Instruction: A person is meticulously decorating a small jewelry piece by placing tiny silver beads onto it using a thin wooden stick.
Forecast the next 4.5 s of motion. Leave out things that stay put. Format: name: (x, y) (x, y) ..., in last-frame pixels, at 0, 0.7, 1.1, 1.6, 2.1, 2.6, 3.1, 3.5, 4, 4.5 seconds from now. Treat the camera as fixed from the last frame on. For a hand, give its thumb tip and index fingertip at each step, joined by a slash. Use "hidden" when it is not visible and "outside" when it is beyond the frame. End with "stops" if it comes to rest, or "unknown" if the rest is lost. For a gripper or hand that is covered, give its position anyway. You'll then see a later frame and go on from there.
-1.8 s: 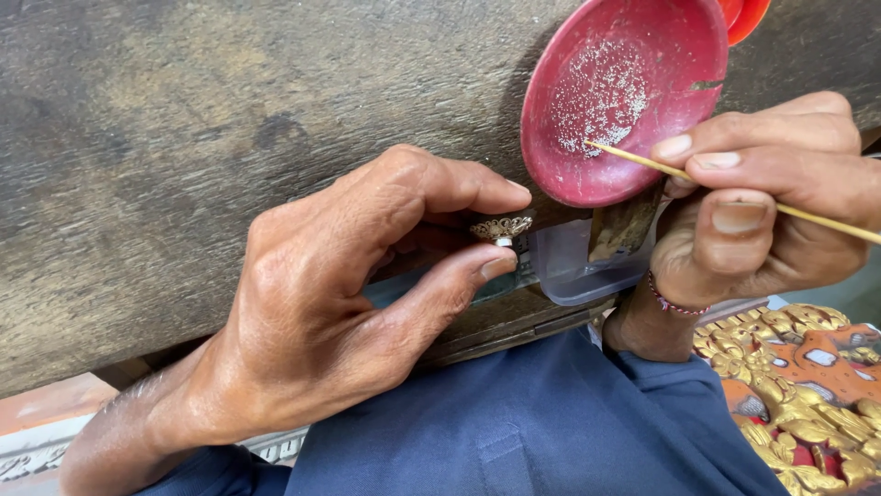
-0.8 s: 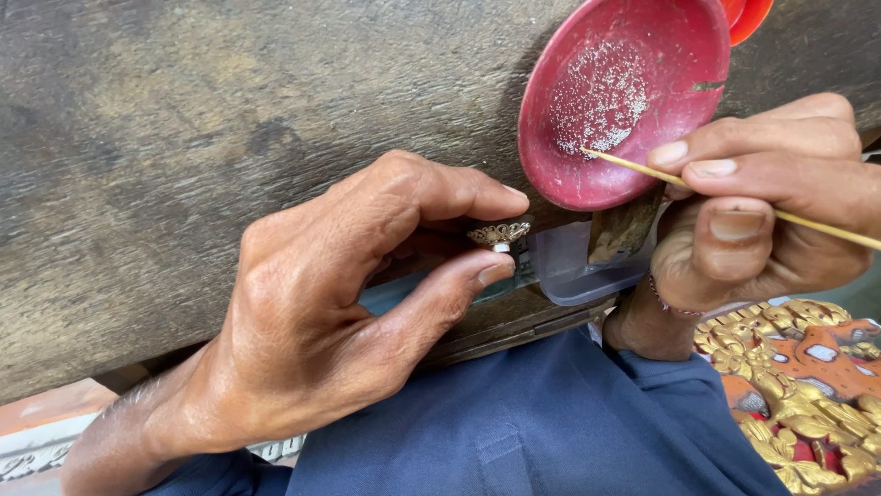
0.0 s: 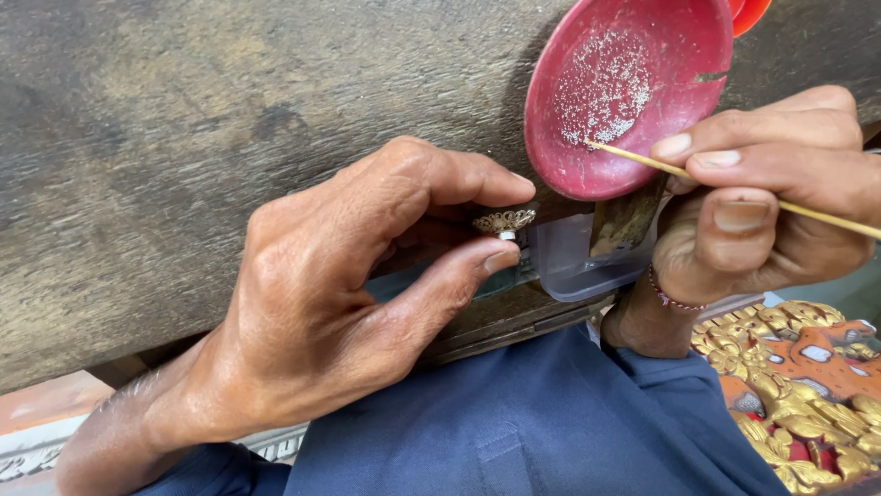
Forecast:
silver filigree jewelry piece on dark base: (504, 220) (503, 222) (502, 219) (504, 219) (504, 220) (508, 220) (503, 226) (514, 244) (502, 250) (501, 250)
thin wooden stick: (746, 193) (750, 186) (752, 180) (752, 181) (749, 181) (755, 185) (737, 260) (741, 292) (723, 288) (716, 280)
left hand: (510, 245)/(511, 194) (506, 245)/(513, 192) (505, 245)/(512, 193) (507, 241)/(513, 194) (507, 241)/(513, 194) (511, 241)/(516, 196) (510, 259)/(520, 196) (523, 279)/(522, 214) (513, 285)/(512, 226) (513, 285)/(512, 226)
right hand: (757, 193)/(712, 169) (762, 187)/(725, 167) (771, 176)/(732, 159) (767, 178)/(724, 164) (761, 176)/(716, 164) (775, 186)/(729, 170) (785, 277)/(734, 239) (733, 299)/(714, 251) (695, 277)/(688, 247) (694, 270)/(683, 239)

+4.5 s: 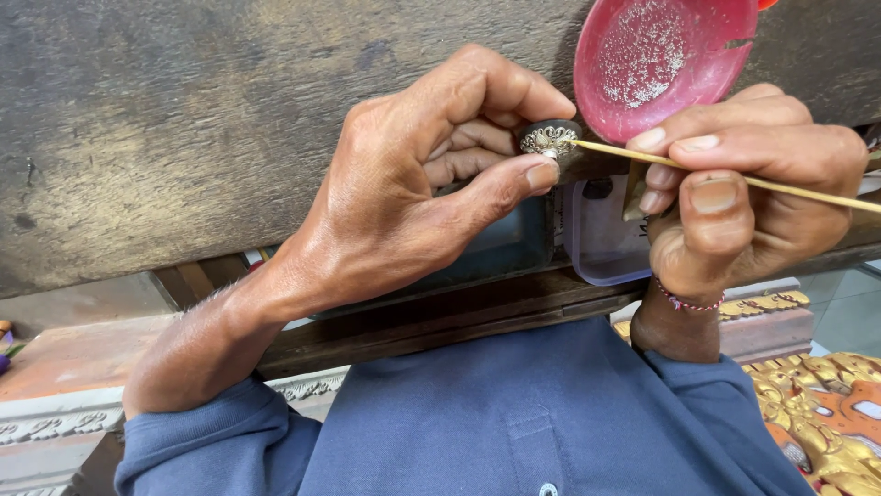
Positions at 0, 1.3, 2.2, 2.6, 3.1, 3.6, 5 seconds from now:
silver filigree jewelry piece on dark base: (549, 139) (569, 163) (559, 135) (549, 126) stops
thin wooden stick: (736, 176) (781, 172) (765, 189) (736, 207) stops
left hand: (557, 169)/(560, 119) (564, 194)/(592, 132) (565, 164)/(560, 105) (561, 163)/(548, 103) stops
right hand: (716, 161)/(708, 149) (740, 151)/(719, 136) (739, 179)/(737, 151) (706, 177)/(704, 174) (692, 174)/(689, 174) stops

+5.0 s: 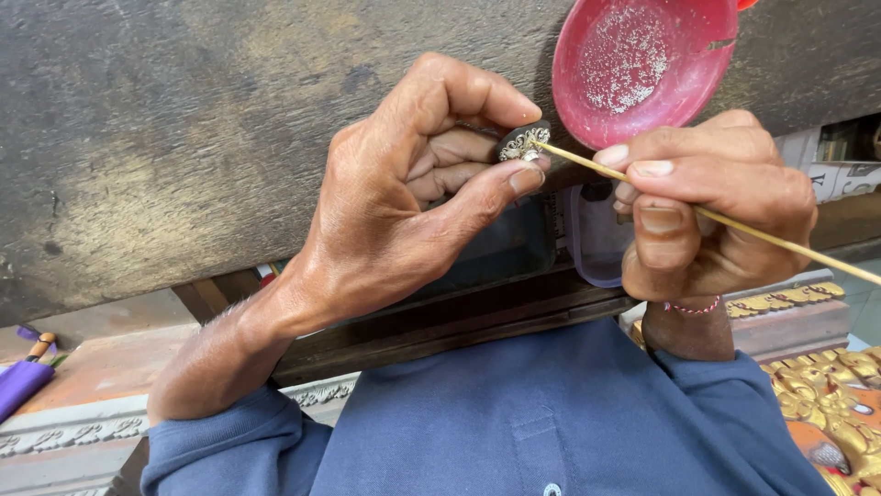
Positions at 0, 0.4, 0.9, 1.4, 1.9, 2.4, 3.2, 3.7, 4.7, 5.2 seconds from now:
thin wooden stick: (706, 212) (706, 211) (705, 212) (703, 211) (701, 211) (732, 215) (726, 213) (722, 214) (728, 210) (717, 209)
left hand: (536, 176)/(521, 119) (537, 177)/(521, 120) (536, 178)/(524, 120) (535, 177)/(523, 119) (538, 177)/(522, 121) (540, 188)/(530, 132) (540, 186)/(535, 133) (539, 187)/(534, 135) (539, 185)/(534, 133) (533, 178)/(522, 129)
right hand: (661, 183)/(661, 178) (661, 185)/(661, 179) (661, 192)/(665, 181) (663, 194)/(667, 183) (662, 194)/(663, 178) (683, 181)/(682, 180) (674, 184)/(675, 176) (671, 186)/(668, 174) (682, 190)/(684, 179) (669, 196)/(675, 178)

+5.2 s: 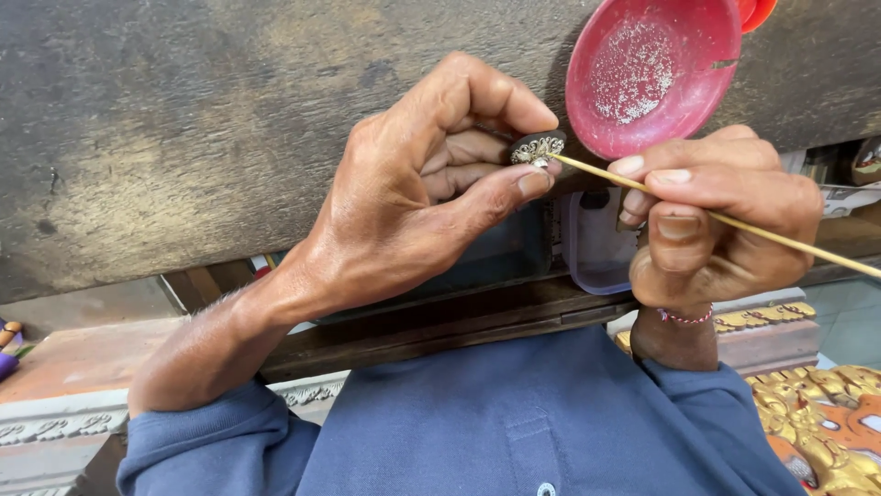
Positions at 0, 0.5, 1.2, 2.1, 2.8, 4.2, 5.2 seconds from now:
thin wooden stick: (720, 216) (712, 211) (709, 207) (706, 198) (711, 191) (706, 188) (720, 191)
right hand: (676, 202)/(680, 186) (670, 190)/(670, 183) (680, 199)/(672, 183) (692, 193)/(675, 170) (699, 183)/(686, 166) stops

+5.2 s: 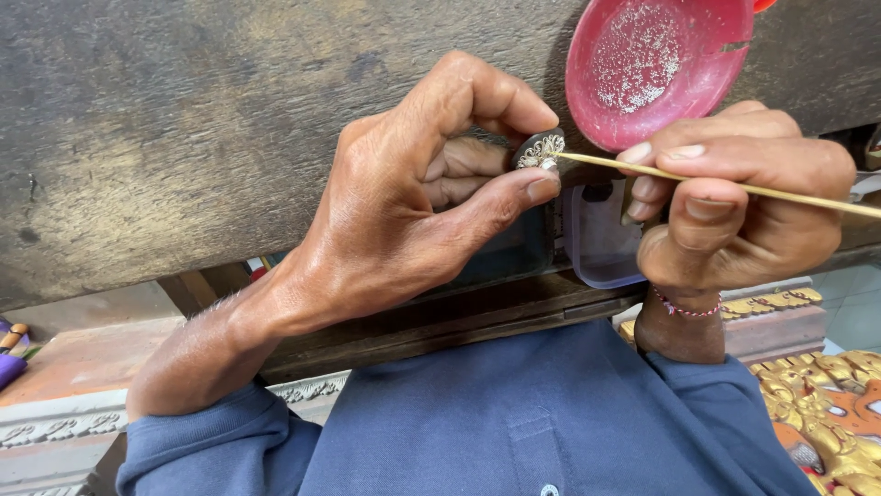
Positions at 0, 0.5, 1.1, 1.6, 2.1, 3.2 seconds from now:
right hand: (716, 178)/(696, 155) (711, 177)/(697, 153) (713, 179)/(698, 154) (712, 190)/(692, 160) (708, 188)/(678, 157) (719, 190)/(700, 162)

